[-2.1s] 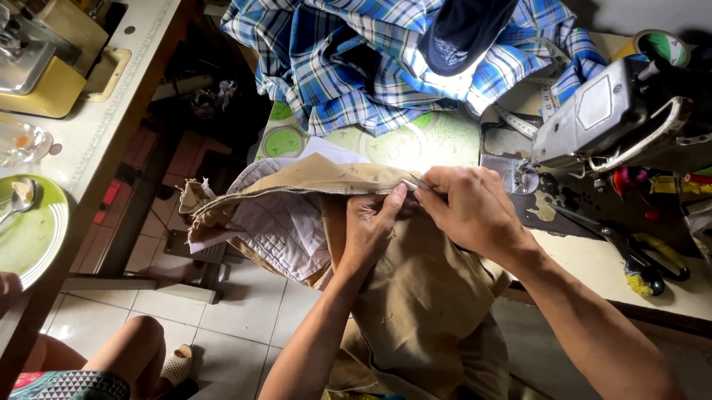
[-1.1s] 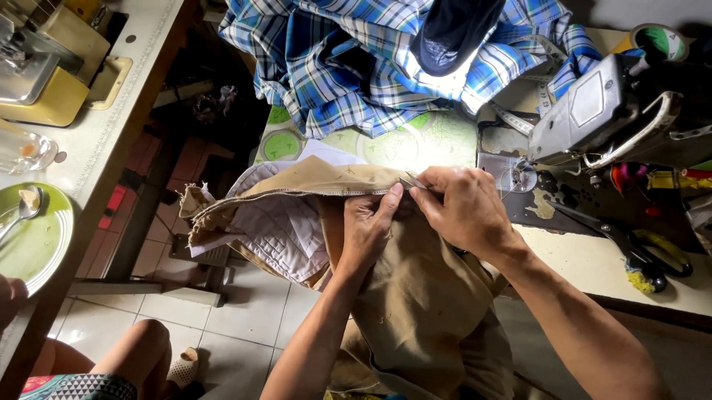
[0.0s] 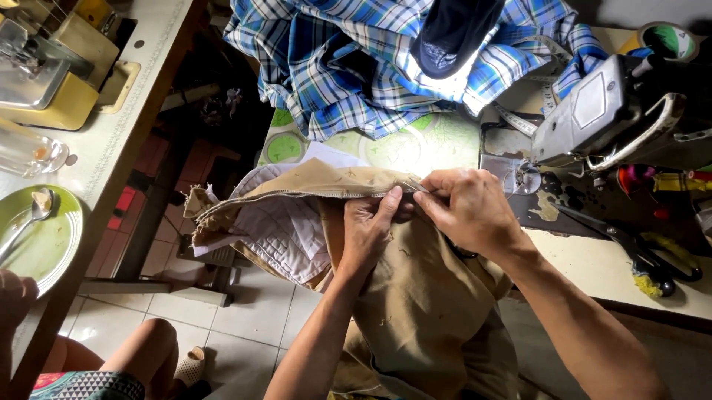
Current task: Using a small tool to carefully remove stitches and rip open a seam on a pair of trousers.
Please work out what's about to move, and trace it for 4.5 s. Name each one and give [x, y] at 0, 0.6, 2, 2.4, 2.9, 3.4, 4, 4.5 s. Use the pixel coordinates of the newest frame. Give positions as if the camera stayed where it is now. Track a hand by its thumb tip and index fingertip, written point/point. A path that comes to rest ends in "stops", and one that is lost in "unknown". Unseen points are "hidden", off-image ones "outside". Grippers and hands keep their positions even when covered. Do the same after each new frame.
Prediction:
small black-handled scissors: [425, 194] [426, 194] [435, 215] [447, 215] [418, 195] [443, 226] [475, 228] [446, 198]
left hand: [401, 185]/[413, 201] [404, 186]/[413, 198] [403, 191]/[408, 203] [399, 181]/[409, 195] [402, 188]/[406, 190] [398, 188]/[407, 200] [397, 189]/[409, 203] [387, 188]/[400, 174]
right hand: [423, 195]/[419, 193] [421, 194]/[418, 192] [415, 197]/[415, 205] [424, 189]/[420, 199] [413, 193]/[415, 208] [417, 198]/[421, 209] [450, 170]/[446, 200] [431, 191]/[421, 183]

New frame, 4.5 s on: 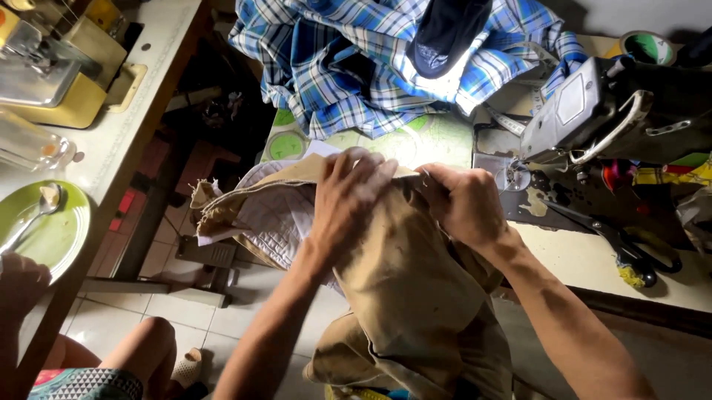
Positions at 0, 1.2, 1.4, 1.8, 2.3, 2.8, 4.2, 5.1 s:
small black-handled scissors: [436, 191] [411, 184] [405, 183] [421, 189] [444, 198] [459, 208] [472, 203] [433, 184]
left hand: [381, 180]/[393, 167] [382, 166]/[385, 178] [380, 165]/[384, 177] [381, 167]/[387, 178] [402, 173]/[402, 185] [403, 198]/[402, 190] [419, 199]/[415, 209] [424, 181]/[419, 193]
right hand: [423, 184]/[413, 178] [409, 185]/[408, 183] [407, 185]/[407, 184] [393, 188]/[385, 182] [414, 204]/[406, 200] [420, 195]/[416, 183] [472, 195]/[471, 207] [436, 189]/[436, 196]

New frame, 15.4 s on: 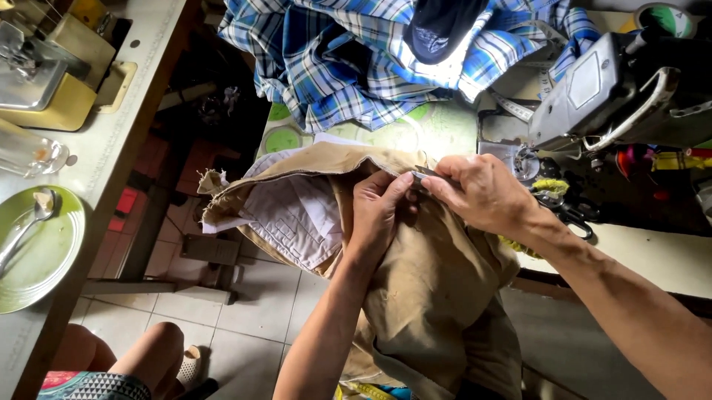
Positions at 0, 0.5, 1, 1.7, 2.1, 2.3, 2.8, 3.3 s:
khaki trousers: [395, 256] [392, 257] [391, 259] [395, 264] [402, 269] [403, 270] [416, 277] [408, 277]
small black-handled scissors: [562, 213] [562, 213] [562, 213] [562, 213] [568, 212] [603, 228] [564, 221] [570, 223]
large shears with yellow-wrapped handles: [489, 207] [489, 204] [505, 194] [687, 240] [667, 239] stops
left hand: [410, 176]/[410, 180] [407, 176]/[408, 183] [407, 172]/[410, 182] [407, 178]/[411, 186] [426, 173]/[411, 166] [386, 117]/[378, 128] [405, 169]/[414, 164] [402, 169]/[411, 165]
right hand: [432, 177]/[443, 193] [428, 180]/[442, 191] [440, 181]/[447, 188] [580, 195]/[594, 186] [548, 211]/[546, 204] [562, 223]/[564, 209] [446, 186]/[454, 179] [453, 181]/[455, 194]

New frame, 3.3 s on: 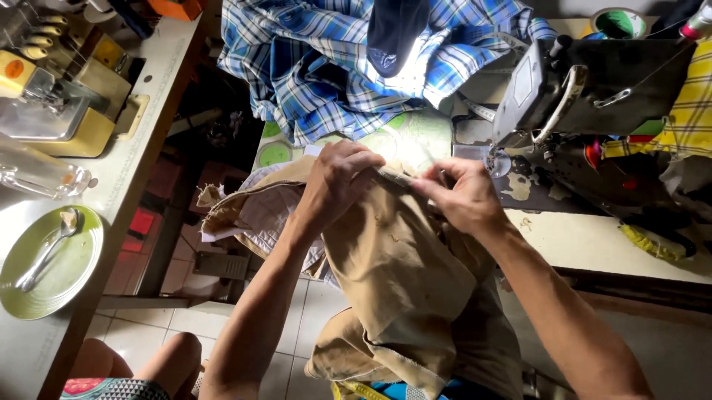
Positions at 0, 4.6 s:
khaki trousers: [384, 264] [365, 205]
left hand: [376, 168]/[383, 164] [391, 141]/[399, 134]
right hand: [419, 175]/[422, 187] [416, 108]/[411, 130]

